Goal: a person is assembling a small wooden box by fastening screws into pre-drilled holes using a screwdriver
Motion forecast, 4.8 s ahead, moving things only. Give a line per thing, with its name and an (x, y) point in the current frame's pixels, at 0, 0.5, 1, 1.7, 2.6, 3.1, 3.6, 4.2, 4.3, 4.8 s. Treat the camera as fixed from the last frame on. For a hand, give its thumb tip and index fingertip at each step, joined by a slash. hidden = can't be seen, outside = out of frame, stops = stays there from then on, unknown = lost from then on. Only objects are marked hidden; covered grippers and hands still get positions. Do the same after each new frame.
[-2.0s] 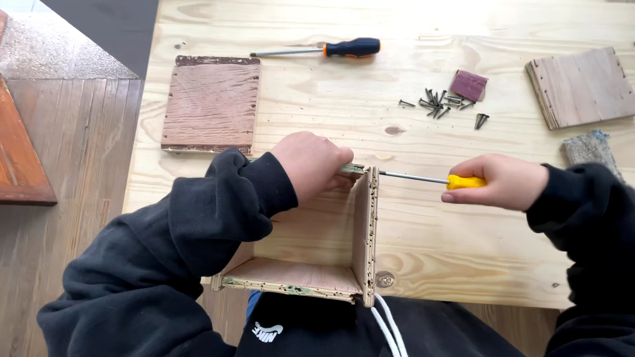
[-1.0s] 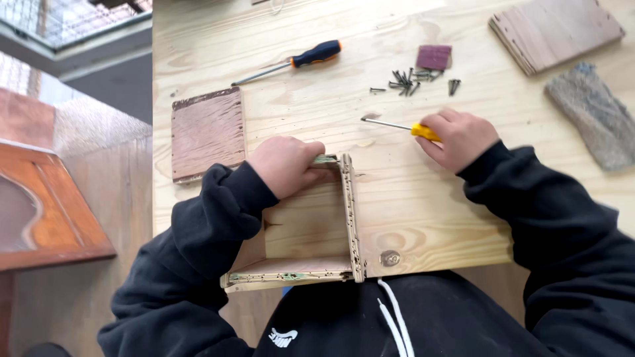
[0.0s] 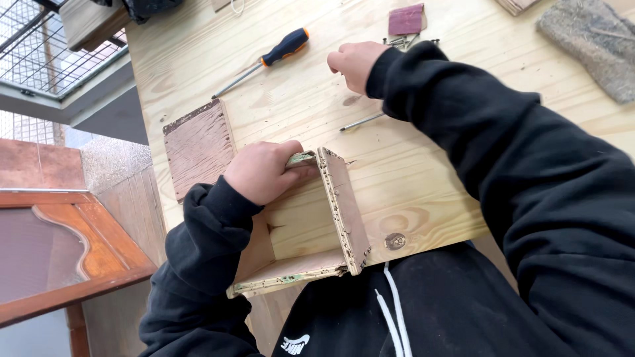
yellow-handled screwdriver: (377, 116) (377, 116) (377, 116) (377, 116) (432, 108) (422, 139) (419, 141) (417, 145) (417, 144) (415, 133)
dark metal screw: (353, 103) (356, 137) (340, 150) (335, 154) (340, 155) (343, 155) (341, 156) (340, 160) (341, 159) (340, 154)
right hand: (353, 82)/(346, 71) (359, 141)/(354, 129) (343, 149)/(341, 139) (341, 151)/(347, 151) (444, 125)/(439, 102) (440, 154)/(434, 136) (438, 157)/(432, 138) (440, 160)/(426, 143) (440, 160)/(426, 142) (439, 154)/(424, 126)

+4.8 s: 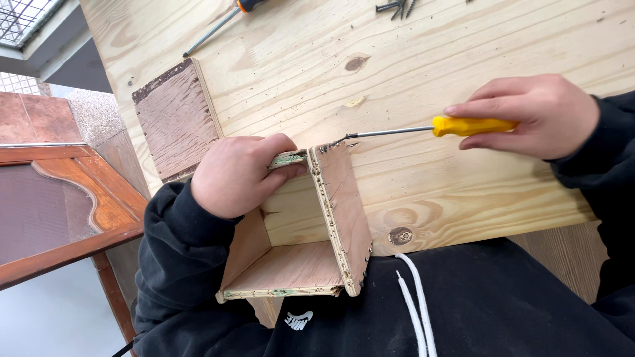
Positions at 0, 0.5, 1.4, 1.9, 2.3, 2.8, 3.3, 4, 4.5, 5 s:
yellow-handled screwdriver: (437, 126) (446, 117) (452, 104) (450, 108) (452, 109) (450, 106) (451, 102) (449, 99) (453, 115) (458, 105)
dark metal screw: (338, 141) (340, 141) (342, 140) (343, 141) (344, 141) (342, 139) (342, 137) (343, 133) (352, 132) (357, 130)
right hand: (465, 146)/(449, 110) (477, 126)/(455, 100) (520, 81)/(507, 69) (515, 72)/(498, 78) (524, 66)/(510, 77) (521, 87)/(517, 77) (527, 92)/(524, 60) (495, 90)/(496, 80) (472, 148)/(493, 141) (456, 119)/(480, 109)

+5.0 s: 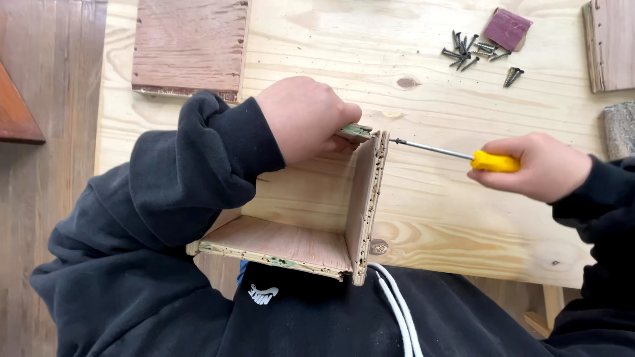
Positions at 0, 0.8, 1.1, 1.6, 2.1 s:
yellow-handled screwdriver: (474, 160) (476, 153) (467, 165) (476, 157) (485, 144)
right hand: (474, 169)/(494, 170) (476, 160)/(492, 158) (520, 159)/(499, 141) (550, 163)/(545, 140) (550, 151)/(558, 131)

